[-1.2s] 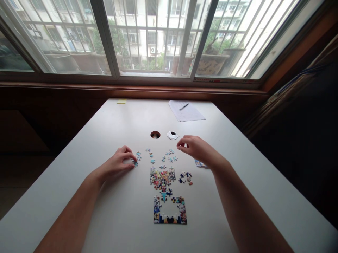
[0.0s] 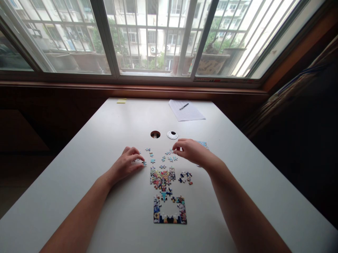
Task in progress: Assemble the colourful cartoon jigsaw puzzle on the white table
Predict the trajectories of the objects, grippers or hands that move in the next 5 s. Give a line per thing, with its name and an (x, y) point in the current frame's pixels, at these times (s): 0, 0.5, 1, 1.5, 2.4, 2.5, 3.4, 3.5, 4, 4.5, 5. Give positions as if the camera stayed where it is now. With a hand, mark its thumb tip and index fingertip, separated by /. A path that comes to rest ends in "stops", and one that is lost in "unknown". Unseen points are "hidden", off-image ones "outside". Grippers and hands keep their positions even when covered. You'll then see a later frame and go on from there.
left hand: (143, 164)/(144, 162) (143, 166)/(143, 162) (143, 166)/(142, 163) (143, 165)/(142, 163) (143, 164)/(142, 163) (143, 164)/(142, 163) (143, 164)/(142, 163) (143, 164)/(142, 163) (136, 153)/(136, 154) (132, 154)/(133, 154) (133, 160)/(135, 158)
right hand: (175, 151)/(174, 153) (176, 152)/(174, 153) (176, 152)/(174, 153) (176, 152)/(174, 153) (169, 164)/(166, 163) (167, 165)/(164, 165) (163, 163)/(161, 162) (163, 163)/(161, 163) (164, 162)/(162, 163) (180, 150)/(177, 150) (183, 149)/(179, 150)

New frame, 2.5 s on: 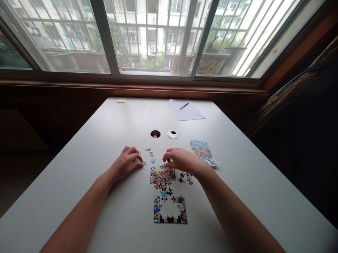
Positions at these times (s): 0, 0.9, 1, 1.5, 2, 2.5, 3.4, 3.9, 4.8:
left hand: (143, 164)/(142, 163) (143, 164)/(142, 163) (143, 163)/(142, 163) (136, 152)/(136, 154) (132, 154)/(133, 153) (133, 160)/(135, 158) (134, 155)/(137, 151) stops
right hand: (167, 165)/(165, 164) (163, 162)/(161, 162) (164, 162)/(161, 163) (164, 162)/(162, 162) (180, 149)/(177, 150) (183, 149)/(179, 149) (187, 148)/(184, 148) (184, 153)/(181, 153) (180, 157)/(177, 158)

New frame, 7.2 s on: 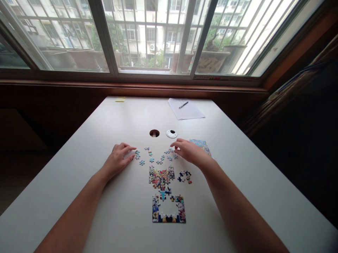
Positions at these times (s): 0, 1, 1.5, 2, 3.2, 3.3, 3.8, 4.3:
blue and white jigsaw piece: (171, 150) (171, 149) (169, 147) (170, 148) (169, 147) (169, 147) (171, 147) (175, 143)
right hand: (175, 150)/(171, 148) (172, 150)/(170, 150) (169, 149)/(168, 148) (169, 148)/(168, 148) (170, 149)/(167, 147) (169, 149)/(168, 147) (172, 149)/(169, 147) (177, 143)/(174, 144)

